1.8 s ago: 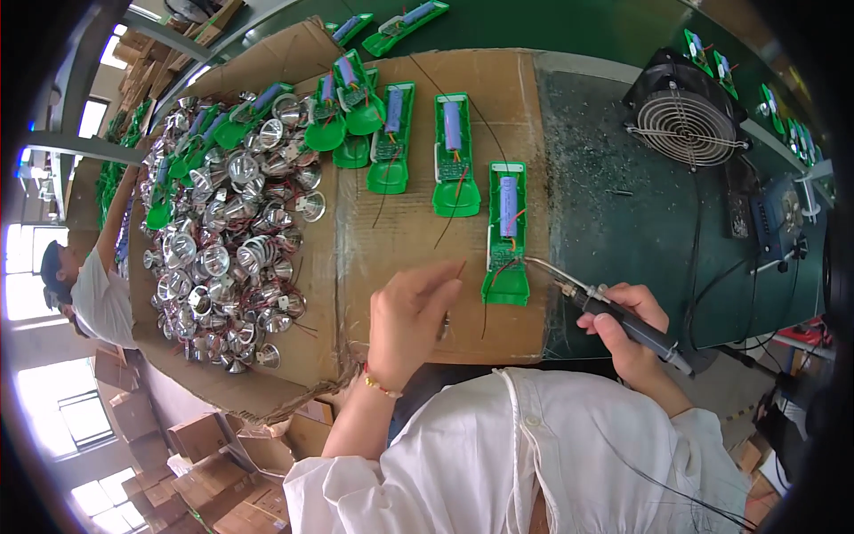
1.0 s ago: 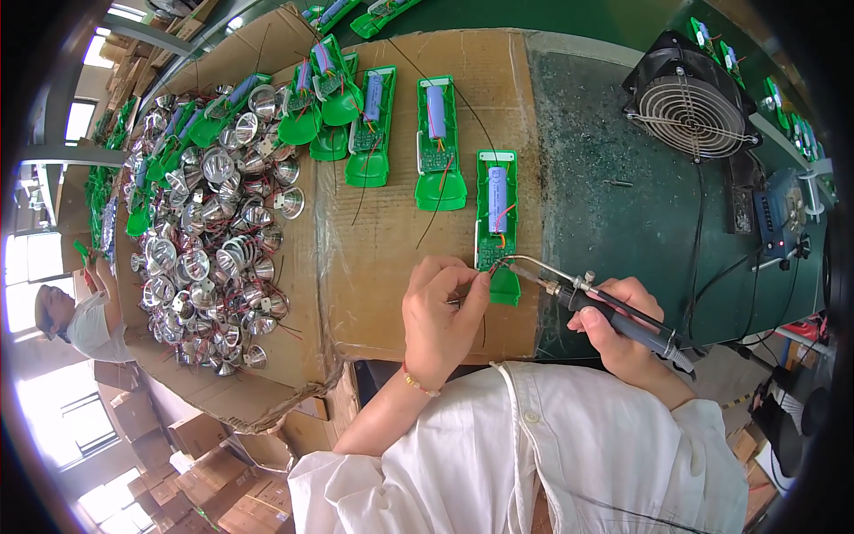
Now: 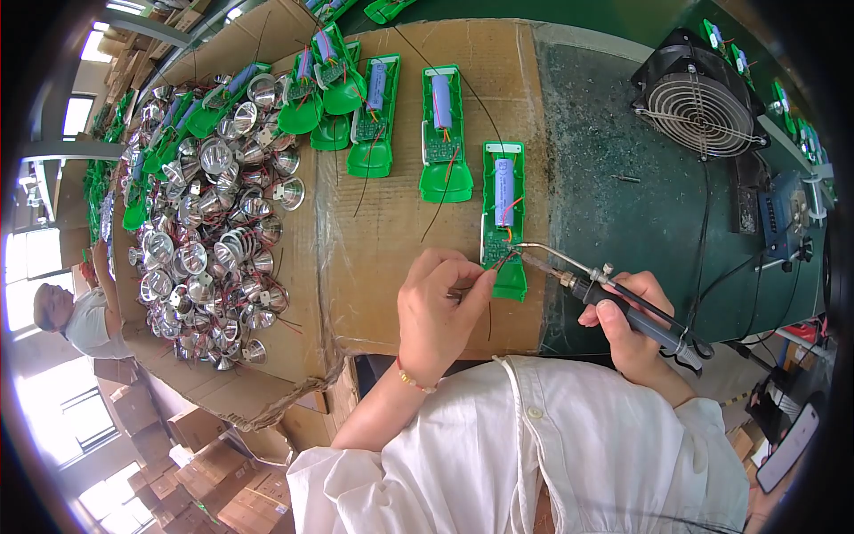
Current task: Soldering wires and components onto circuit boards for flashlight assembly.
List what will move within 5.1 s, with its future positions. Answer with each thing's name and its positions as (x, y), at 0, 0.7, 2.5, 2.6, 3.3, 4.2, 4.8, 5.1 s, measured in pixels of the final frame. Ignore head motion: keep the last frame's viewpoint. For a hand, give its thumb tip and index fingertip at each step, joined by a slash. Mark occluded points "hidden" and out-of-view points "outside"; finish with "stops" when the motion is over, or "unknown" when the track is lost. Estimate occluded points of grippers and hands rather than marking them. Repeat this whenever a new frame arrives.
soldering iron: (624, 311) (618, 312) (644, 254) (648, 259) (663, 251) (633, 286) (598, 280) (592, 272)
green flashlight housing with battery: (503, 220) (503, 220) outside outside outside stops
left hand: (487, 271)/(479, 270) (481, 262)/(469, 272) (505, 23)/(494, 25) (508, 17)/(494, 18) (478, 240)/(466, 188) (278, 248)/(278, 251) (453, 225)/(445, 227) (459, 223)/(448, 227)
right hand: (602, 302)/(608, 291) (571, 300)/(577, 292) (626, 244)/(629, 238) (629, 245)/(632, 239) (646, 234)/(645, 226) (609, 269)/(612, 257) (566, 268)/(574, 258) (558, 259)/(566, 251)

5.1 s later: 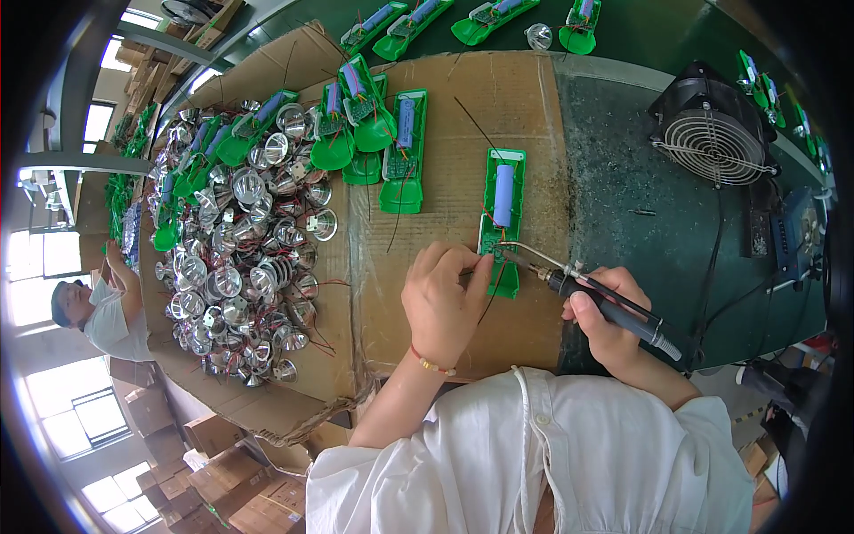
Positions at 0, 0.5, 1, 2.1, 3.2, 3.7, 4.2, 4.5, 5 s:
soldering iron: (607, 306) (615, 301) (631, 304) (617, 321) (665, 294) (662, 292) (664, 295) (664, 275) (671, 278)
green flashlight housing with battery: (502, 220) (502, 220) (502, 220) (502, 220) (503, 223) outside outside stops
green flashlight housing with battery: (491, 17) (491, 17) (491, 17) (491, 17) (491, 17) (491, 17) outside (530, 115) (509, 222)
silver reflector with wires: hidden hidden (447, 279) hidden (468, 315) (481, 12) (512, 5) stops
left hand: (484, 258)/(475, 262) (484, 257)/(475, 264) (474, 244)/(461, 251) (486, 272)/(480, 269) (475, 270)/(467, 272) outside (554, 36)/(558, 11) (537, 146)/(535, 105) (333, 276)/(327, 267)
right hand: (576, 294)/(584, 286) (589, 289)/(594, 280) (605, 290)/(609, 281) (582, 310)/(591, 297) (646, 275)/(648, 268) (629, 279)/(638, 272) (627, 279)/(638, 270) (647, 260)/(649, 255) (652, 255)/(650, 247)

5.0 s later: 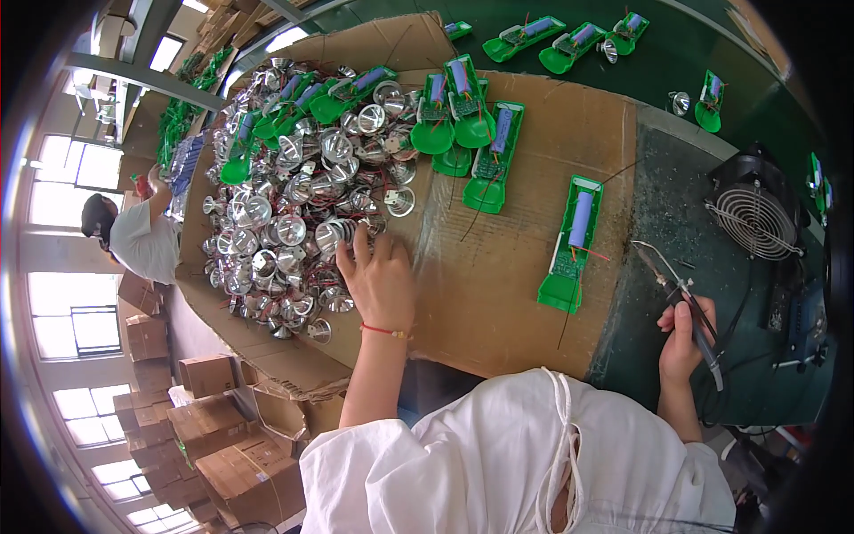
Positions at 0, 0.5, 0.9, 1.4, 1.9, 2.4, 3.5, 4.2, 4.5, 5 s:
soldering iron: (695, 327) (683, 350) (650, 355) (647, 351) (654, 354) (654, 349) (665, 339) (688, 337) (686, 345) (690, 320)
green flashlight housing with battery: (571, 243) (571, 243) (571, 243) (571, 243) (571, 243) (571, 243) (575, 240) (700, 94) (717, 106) (717, 106)
green flashlight housing with battery: (571, 47) (571, 47) (571, 47) (571, 47) (571, 47) (571, 47) (571, 47) (571, 47) (571, 47) (595, 158)
green flashlight housing with battery: (523, 37) (523, 37) (523, 37) (523, 37) (523, 37) (523, 37) (523, 37) (523, 37) (523, 37) (560, 145)
silver reflector with wires: hidden (377, 227) hidden hidden hidden hidden hidden hidden (683, 98) (683, 98)
left hand: (397, 250)/(394, 240) (406, 240)/(404, 243) (547, 282)/(540, 282) (552, 282)/(543, 284) (553, 280)/(544, 282) (553, 277)/(548, 273) (549, 276)/(539, 279) (668, 97)/(657, 98) (603, 56)/(590, 39) (568, 180)/(561, 171)
right hand: (685, 302)/(684, 295) (670, 327)/(672, 319) (622, 339)/(636, 326) (618, 335)/(631, 326) (631, 336)/(642, 329) (632, 334)/(640, 327) (648, 321)/(651, 316) (661, 310)/(670, 307) (656, 319)/(670, 313) (677, 297)/(681, 297)

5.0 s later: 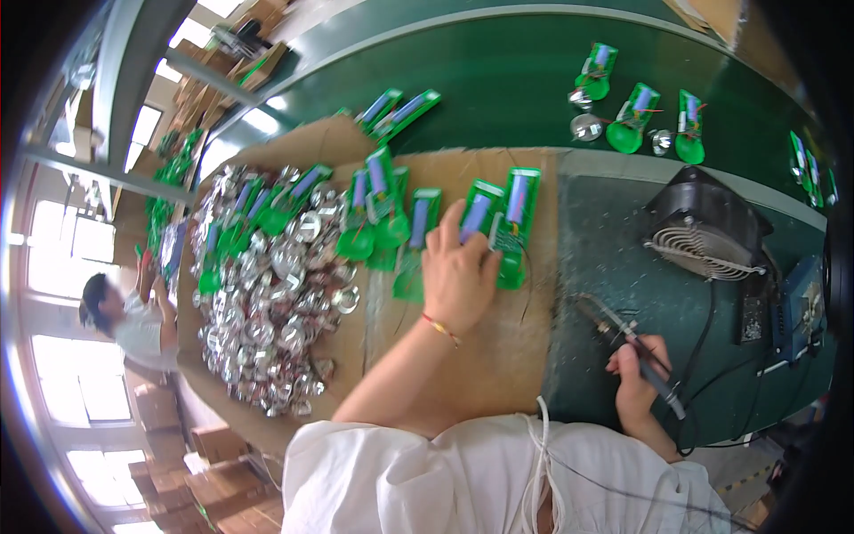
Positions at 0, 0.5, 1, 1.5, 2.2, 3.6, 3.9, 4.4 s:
soldering iron: (643, 363) (661, 364) (636, 390) (601, 422) (590, 414) (597, 398) (591, 399) (612, 400)
green flashlight housing with battery: (514, 227) (499, 324) stops
green flashlight housing with battery: (474, 224) (456, 275) stops
silver reflector with wires: hidden (307, 333) (303, 332) (456, 394) hidden (459, 407) (458, 409) hidden
left hand: (493, 252)/(484, 246) (339, 365)/(324, 347) (317, 345)/(315, 334) (453, 371)/(448, 368) (483, 365)/(478, 366) stops
right hand: (626, 343)/(632, 340) (645, 342)/(645, 336) (618, 369)/(621, 360) (568, 407)/(581, 396) (560, 399)/(572, 391) (568, 380)/(574, 376) (563, 383)/(571, 377) (590, 384)/(597, 376)

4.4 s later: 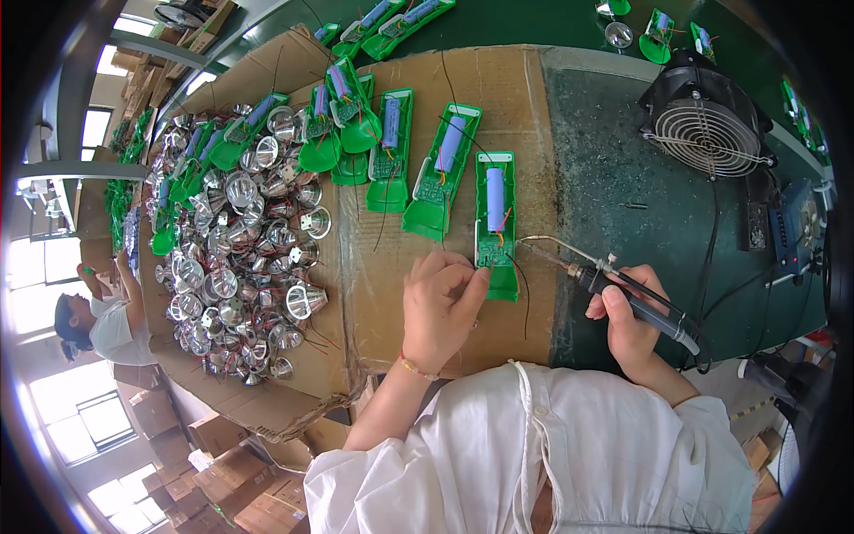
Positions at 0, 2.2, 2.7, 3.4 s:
soldering iron: (635, 303) (620, 323) (612, 313) (617, 311)
green flashlight housing with battery: (495, 224) (579, 5) stops
silver reflector with wires: hidden (461, 319) (479, 302) (479, 299)
left hand: (482, 272)/(475, 277) (467, 271)/(461, 272) (480, 257)/(474, 261) (481, 256)/(475, 260)
right hand: (609, 286)/(613, 278) (591, 305)/(601, 292) (575, 293)/(585, 285) (584, 290)/(590, 281)

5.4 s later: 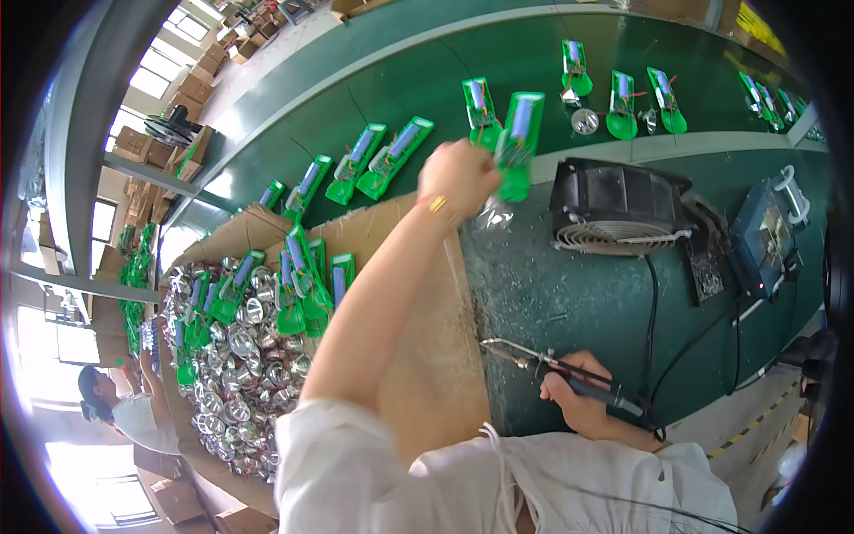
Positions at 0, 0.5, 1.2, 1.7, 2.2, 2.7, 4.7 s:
soldering iron: (584, 384) (591, 390) (598, 374) (543, 428) (533, 419) (533, 417) hidden
green flashlight housing with battery: (518, 144) (543, 127) stops
green flashlight housing with battery: (395, 158) (408, 155) (424, 353) stops
silver reflector with wires: (495, 215) (509, 163) stops
left hand: (486, 176)/(484, 178) (416, 173)/(401, 135) (329, 390)/(312, 382) (408, 398)/(402, 397) (428, 385)/(422, 388) (428, 383)/(425, 386) (427, 398)/(424, 388)
right hand: (547, 374)/(555, 370) (545, 379)/(556, 368) (572, 355)/(575, 345) (512, 418)/(520, 405) (499, 412)/(509, 400) (500, 408)/(510, 397) unknown

